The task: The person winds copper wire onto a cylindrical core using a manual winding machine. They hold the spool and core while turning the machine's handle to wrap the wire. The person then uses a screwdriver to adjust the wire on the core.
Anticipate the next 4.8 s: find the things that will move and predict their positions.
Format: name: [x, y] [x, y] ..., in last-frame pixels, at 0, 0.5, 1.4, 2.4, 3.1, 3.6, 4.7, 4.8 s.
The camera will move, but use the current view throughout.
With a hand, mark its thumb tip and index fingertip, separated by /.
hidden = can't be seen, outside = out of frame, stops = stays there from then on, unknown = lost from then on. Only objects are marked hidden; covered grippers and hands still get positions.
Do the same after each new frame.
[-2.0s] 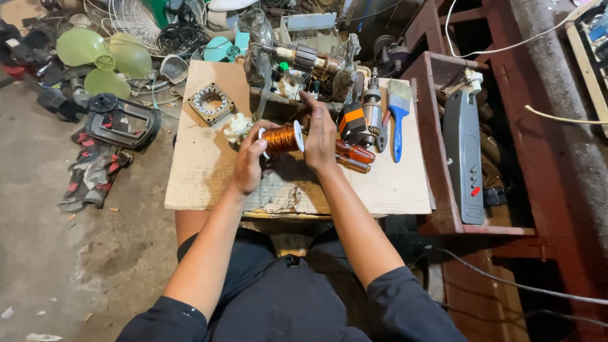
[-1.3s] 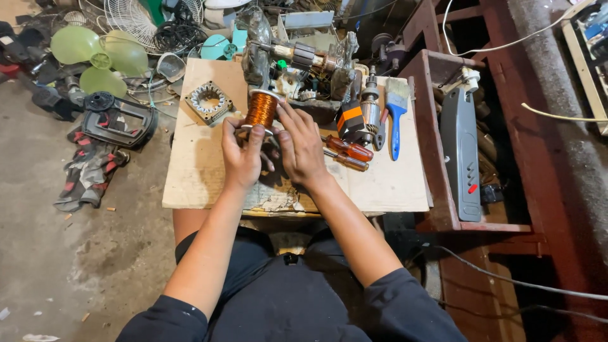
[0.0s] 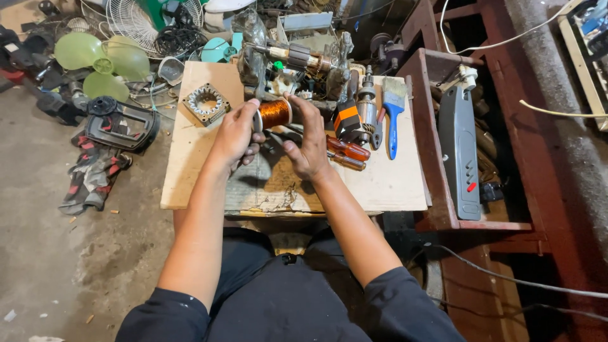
white spool of copper wire: [273, 114] [277, 110] [275, 114] [273, 114] [288, 136] stops
left hand: [256, 99]/[262, 113] [269, 96]/[251, 103] [269, 115]/[267, 112] [269, 117]/[266, 113] [283, 137]/[285, 127] [286, 140]/[286, 127] [282, 136]/[282, 126] [282, 137]/[282, 126]
right hand: [285, 144]/[291, 97] [308, 106]/[285, 89] [286, 77]/[285, 60] [282, 82]/[281, 75] [308, 102]/[314, 90] [310, 92]/[304, 84] [307, 91]/[310, 75] [307, 92]/[309, 75]

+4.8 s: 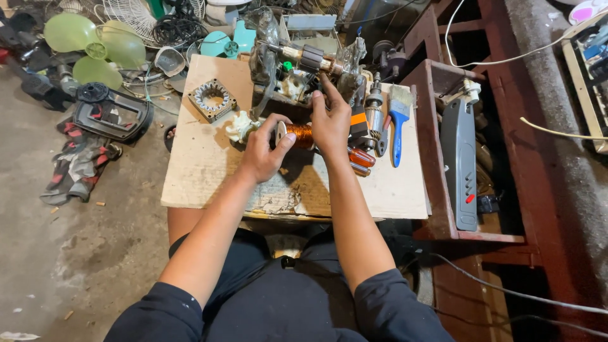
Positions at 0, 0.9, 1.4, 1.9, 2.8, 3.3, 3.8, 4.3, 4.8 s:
white spool of copper wire: [298, 136] [300, 135] [304, 139] [316, 128] [321, 130] [302, 136] [304, 153] [322, 197] [285, 124]
left hand: [293, 138]/[292, 127] [297, 139]/[294, 127] [300, 141]/[297, 131] [304, 109]/[307, 107] [308, 115]/[317, 113] [296, 119]/[305, 117] [296, 139]/[305, 134] [301, 180]/[318, 173] [284, 134]/[273, 130]
right hand: [321, 94]/[324, 77] [339, 97]/[336, 91] [332, 95]/[337, 90] [342, 78]/[349, 74] [345, 71]/[351, 71] [320, 72]/[324, 72] [286, 96]/[294, 96] [312, 142]/[314, 127] [313, 130]/[321, 133]

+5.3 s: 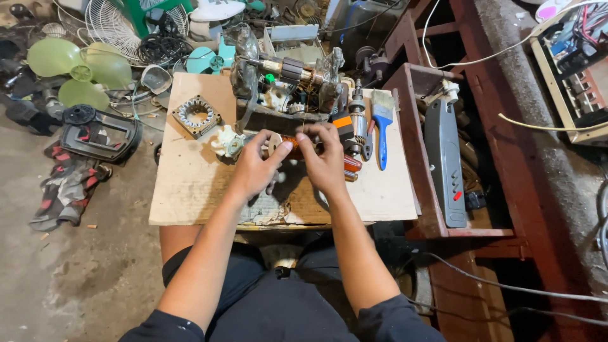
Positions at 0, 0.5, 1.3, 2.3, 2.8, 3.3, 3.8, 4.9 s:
white spool of copper wire: [282, 146] [288, 146] [285, 150] [283, 177] [280, 179] [261, 176] [261, 118] [294, 133]
left hand: [287, 141]/[280, 144] [286, 143]/[282, 145] [281, 148]/[279, 141] [277, 173]/[270, 154] [271, 189]/[291, 165] [248, 179]/[266, 151] [265, 130]/[249, 126] [291, 135]/[286, 127]
right hand: [300, 134]/[300, 129] [307, 114]/[307, 92] [296, 110]/[305, 83] [290, 124]/[287, 112] [279, 107]/[275, 107] [289, 109]/[281, 113] [315, 119]/[308, 115] [325, 100]/[318, 95]

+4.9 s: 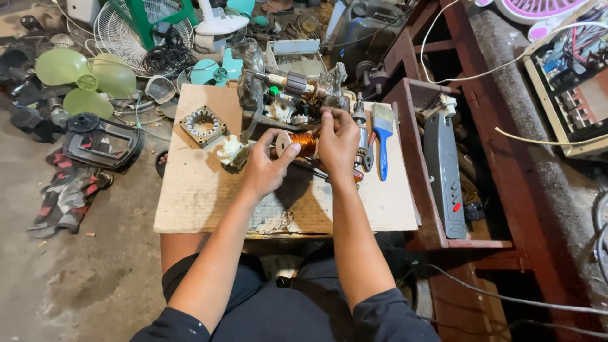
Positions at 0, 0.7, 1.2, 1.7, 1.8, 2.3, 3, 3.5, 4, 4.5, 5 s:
white spool of copper wire: [298, 144] [300, 158] [300, 157] [294, 153] [296, 154] [299, 167] [307, 182] [284, 164] [283, 144] [291, 152] [298, 153]
left hand: [295, 146]/[290, 139] [295, 156]/[292, 148] [289, 155]/[286, 150] [288, 150]/[285, 148] [290, 153]/[286, 146] [301, 162]/[297, 154] [301, 183]/[300, 166] [271, 171]/[280, 152] [299, 153]/[275, 145] [290, 151]/[288, 143] [303, 153]/[299, 145]
right hand: [328, 114]/[322, 109] [316, 108]/[319, 111] [318, 105]/[327, 108] [313, 93]/[309, 95] [313, 93]/[309, 94] [280, 114]/[276, 105] [277, 128]/[275, 119] [310, 147]/[305, 143] [306, 140]/[299, 139] [304, 133]/[307, 132] [321, 121]/[322, 126]

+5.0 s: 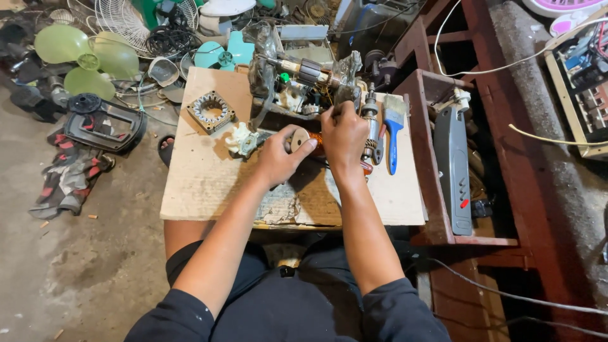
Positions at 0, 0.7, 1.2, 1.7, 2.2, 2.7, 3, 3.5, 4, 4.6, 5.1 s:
white spool of copper wire: [309, 143] [314, 138] [309, 146] [304, 167] [314, 176] [279, 120] [294, 125] [303, 139] [306, 140] [311, 146] [302, 165]
left hand: [313, 142]/[309, 135] [321, 138]/[315, 127] [318, 149]/[313, 139] [304, 165]/[302, 154] [304, 175]/[322, 157] [263, 123]/[261, 125] [298, 121]/[286, 127] [299, 130]/[295, 139] [306, 134]/[302, 136] [310, 141]/[308, 137] [299, 152]/[303, 146]
right hand: [333, 111]/[334, 115] [335, 96]/[338, 103] [314, 99]/[311, 101] [296, 119]/[289, 113] [330, 117]/[322, 118] [310, 135]/[303, 130] [310, 134]/[309, 121] [313, 108]/[322, 105] [333, 100]/[329, 109] [332, 103]/[326, 109] [305, 133]/[301, 128]

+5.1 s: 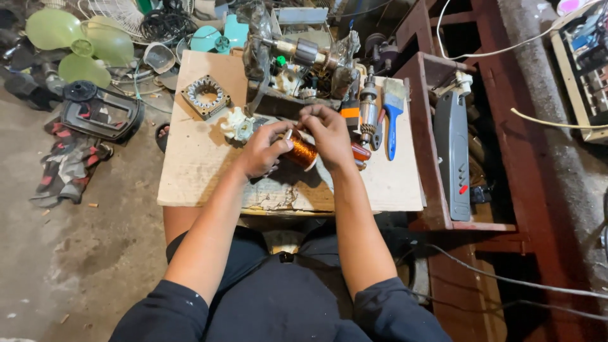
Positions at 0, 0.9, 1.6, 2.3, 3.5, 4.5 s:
white spool of copper wire: [300, 150] [282, 155] [284, 154] [284, 157] [266, 124] [301, 127]
left hand: [298, 137]/[302, 131] [273, 152]/[286, 147] [274, 148]/[285, 145] [277, 152]/[290, 144] [250, 128]/[262, 122] [293, 117]/[291, 128]
right hand: [304, 118]/[300, 113] [295, 132]/[294, 125] [297, 132]/[297, 124] [293, 133]/[292, 127] [297, 114]/[296, 108] [314, 110]/[318, 98]

